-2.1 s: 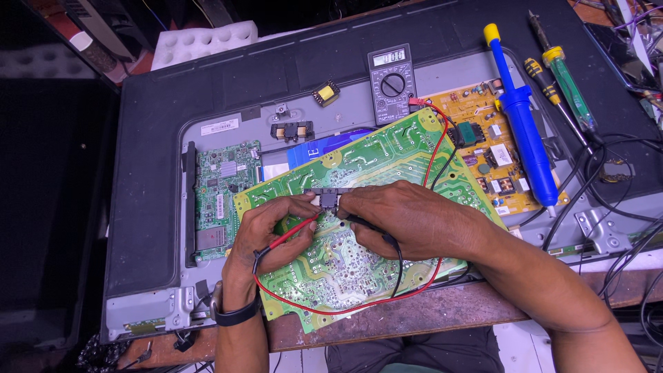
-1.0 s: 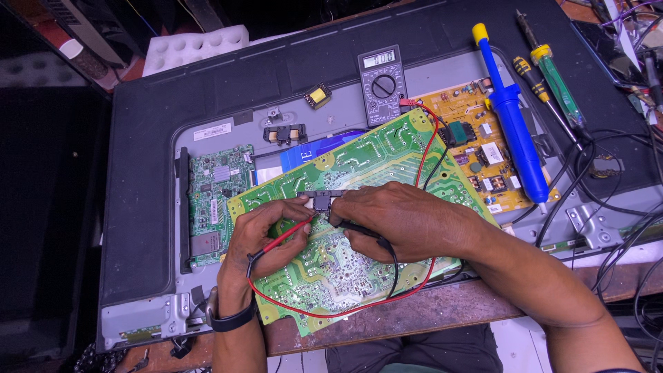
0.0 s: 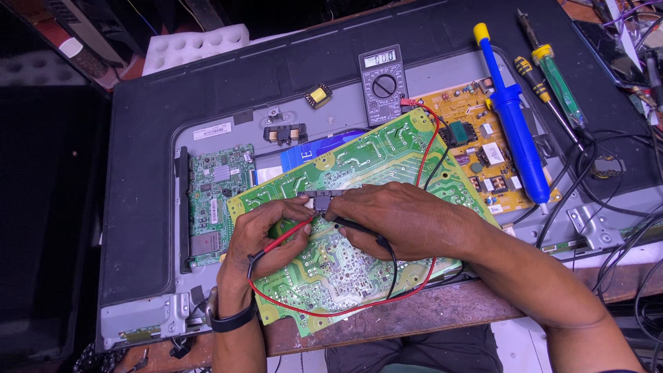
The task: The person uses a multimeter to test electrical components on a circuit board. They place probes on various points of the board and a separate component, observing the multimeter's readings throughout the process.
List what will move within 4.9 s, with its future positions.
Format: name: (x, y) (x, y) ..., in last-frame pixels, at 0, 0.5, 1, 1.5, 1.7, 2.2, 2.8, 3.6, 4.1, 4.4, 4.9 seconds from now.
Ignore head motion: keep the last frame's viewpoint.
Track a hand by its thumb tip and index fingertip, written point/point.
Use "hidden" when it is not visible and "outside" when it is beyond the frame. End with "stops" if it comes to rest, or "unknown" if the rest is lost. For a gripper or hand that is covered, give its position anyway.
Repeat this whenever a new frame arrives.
black multimeter probe: (358, 228) (353, 232) (350, 240) (340, 232) (337, 233) (340, 233) (341, 230) (346, 227) (366, 228) (366, 229) (368, 236)
left hand: (308, 225)/(308, 222) (309, 226)/(307, 223) (310, 226)/(317, 218) (317, 228)/(319, 216) (315, 229)/(317, 214) (315, 226)/(317, 215) (317, 226)/(319, 215) (317, 224)/(319, 217) (314, 227)/(311, 209) (315, 226)/(310, 213) (324, 230)/(315, 223)
right hand: (346, 231)/(338, 227) (342, 236)/(321, 218) (333, 239)/(320, 223) (397, 110)/(390, 95) (395, 91)/(390, 81) (394, 97)/(383, 89) (387, 89)/(378, 102) (386, 230)/(327, 188) (352, 224)/(329, 203) (348, 223)/(334, 205) (347, 228)/(333, 211)

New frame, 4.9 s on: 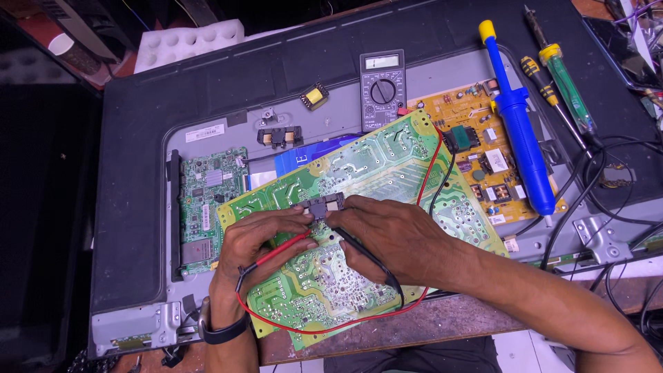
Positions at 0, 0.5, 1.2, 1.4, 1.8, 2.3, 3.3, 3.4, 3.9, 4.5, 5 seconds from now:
black multimeter probe: (363, 250) (363, 255) (370, 257) stops
right hand: (341, 241)/(326, 223) (344, 246)/(333, 230) (361, 235)/(343, 226) (356, 237)/(341, 226) (355, 238)/(340, 227) (355, 238)/(343, 228) (349, 241)/(340, 229) (350, 242)/(339, 228) (351, 239)/(341, 229) (351, 239)/(342, 232) (353, 245)/(342, 236)

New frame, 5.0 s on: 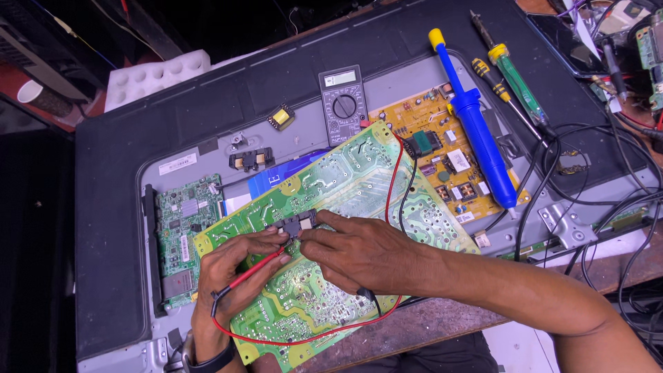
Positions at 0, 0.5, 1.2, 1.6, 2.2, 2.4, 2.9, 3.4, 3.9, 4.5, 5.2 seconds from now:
red multimeter probe: (251, 270) (252, 270) (251, 271) (249, 273) (248, 266) (247, 267) (248, 271) (241, 264) (243, 263) (239, 262) (238, 261)
black multimeter probe: (343, 271) (343, 271) (343, 272) (344, 273) (337, 254) (339, 249) (337, 244) (338, 247) (339, 251) stops
left hand: (289, 259)/(279, 251) (289, 259)/(279, 251) (289, 258)/(279, 250) (288, 261)/(279, 250) (278, 244)/(265, 241) (277, 243)/(265, 243) (276, 241)/(266, 242) (269, 243)/(255, 241) (272, 239)/(256, 241) stops
right hand: (326, 259)/(313, 252) (326, 262)/(314, 253) (324, 258)/(316, 253) (324, 253)/(309, 244) (317, 238)/(301, 222) (320, 232)/(308, 215) (319, 233)/(308, 212) (320, 234)/(310, 218) stops

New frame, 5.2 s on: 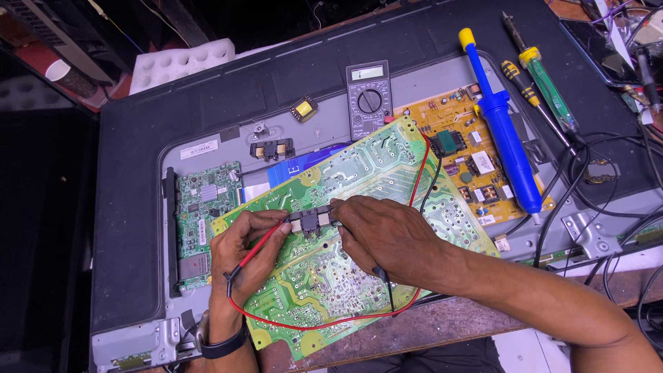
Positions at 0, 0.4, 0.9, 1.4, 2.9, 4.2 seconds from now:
red multimeter probe: (257, 248) (257, 248) (257, 248) (259, 253) (252, 263) (250, 274)
left hand: (288, 225)/(276, 228) (288, 224)/(275, 226) (288, 223)/(276, 227) (288, 228)/(279, 230) (285, 244)/(269, 238) (287, 244)/(269, 249)
right hand: (343, 228)/(334, 213) (341, 228)/(332, 214) (342, 228)/(333, 213) (336, 227)/(329, 206) (335, 222)/(345, 223) (331, 226)/(320, 210)

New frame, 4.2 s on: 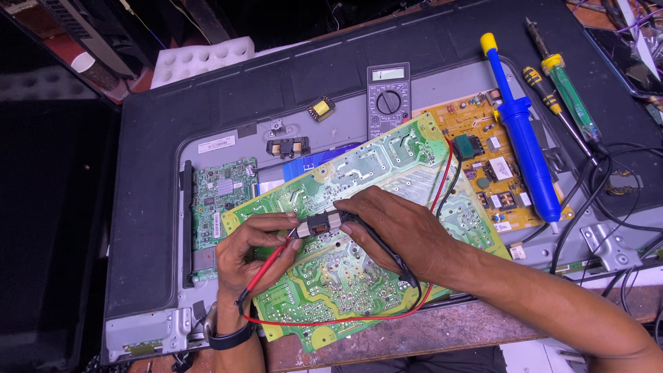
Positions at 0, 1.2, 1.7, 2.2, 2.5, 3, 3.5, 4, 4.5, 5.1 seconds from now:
red multimeter probe: (265, 267) (277, 256) (281, 257) (284, 263) (284, 259) (284, 254) (286, 251) stops
left hand: (302, 240)/(285, 244) (311, 233)/(299, 231) (314, 235)/(306, 232) (318, 238)/(308, 240) (313, 237)/(304, 235) (316, 235)/(305, 232) (315, 235)/(309, 227) (313, 236)/(308, 228) (314, 231)/(310, 227) (313, 230)/(307, 228)
right hand: (348, 224)/(337, 207) (348, 232)/(347, 221) (354, 220)/(342, 207) (347, 222)/(345, 210) (348, 222)/(347, 211) (349, 221)/(348, 211) (354, 225)/(341, 208) (346, 235)/(338, 223) stops

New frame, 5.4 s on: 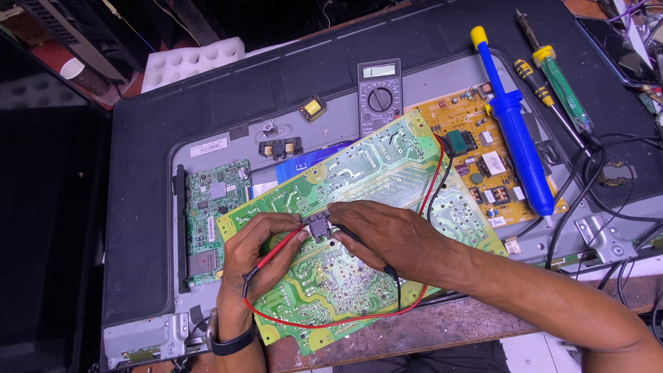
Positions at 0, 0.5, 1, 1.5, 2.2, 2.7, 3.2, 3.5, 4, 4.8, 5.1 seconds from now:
red multimeter probe: (273, 253) (272, 253) (271, 258) (273, 258) (274, 258) (274, 258) (274, 259) (275, 266) (274, 260) (271, 267) (273, 257)
right hand: (338, 234)/(328, 219) (338, 234)/(328, 219) (339, 234)/(329, 221) (342, 235)/(333, 224) (341, 237)/(335, 223) (341, 237)/(337, 224) (339, 238)/(335, 222) (351, 227)/(345, 211) (351, 222)/(348, 204) (340, 223)/(339, 217) (342, 225)/(338, 216)

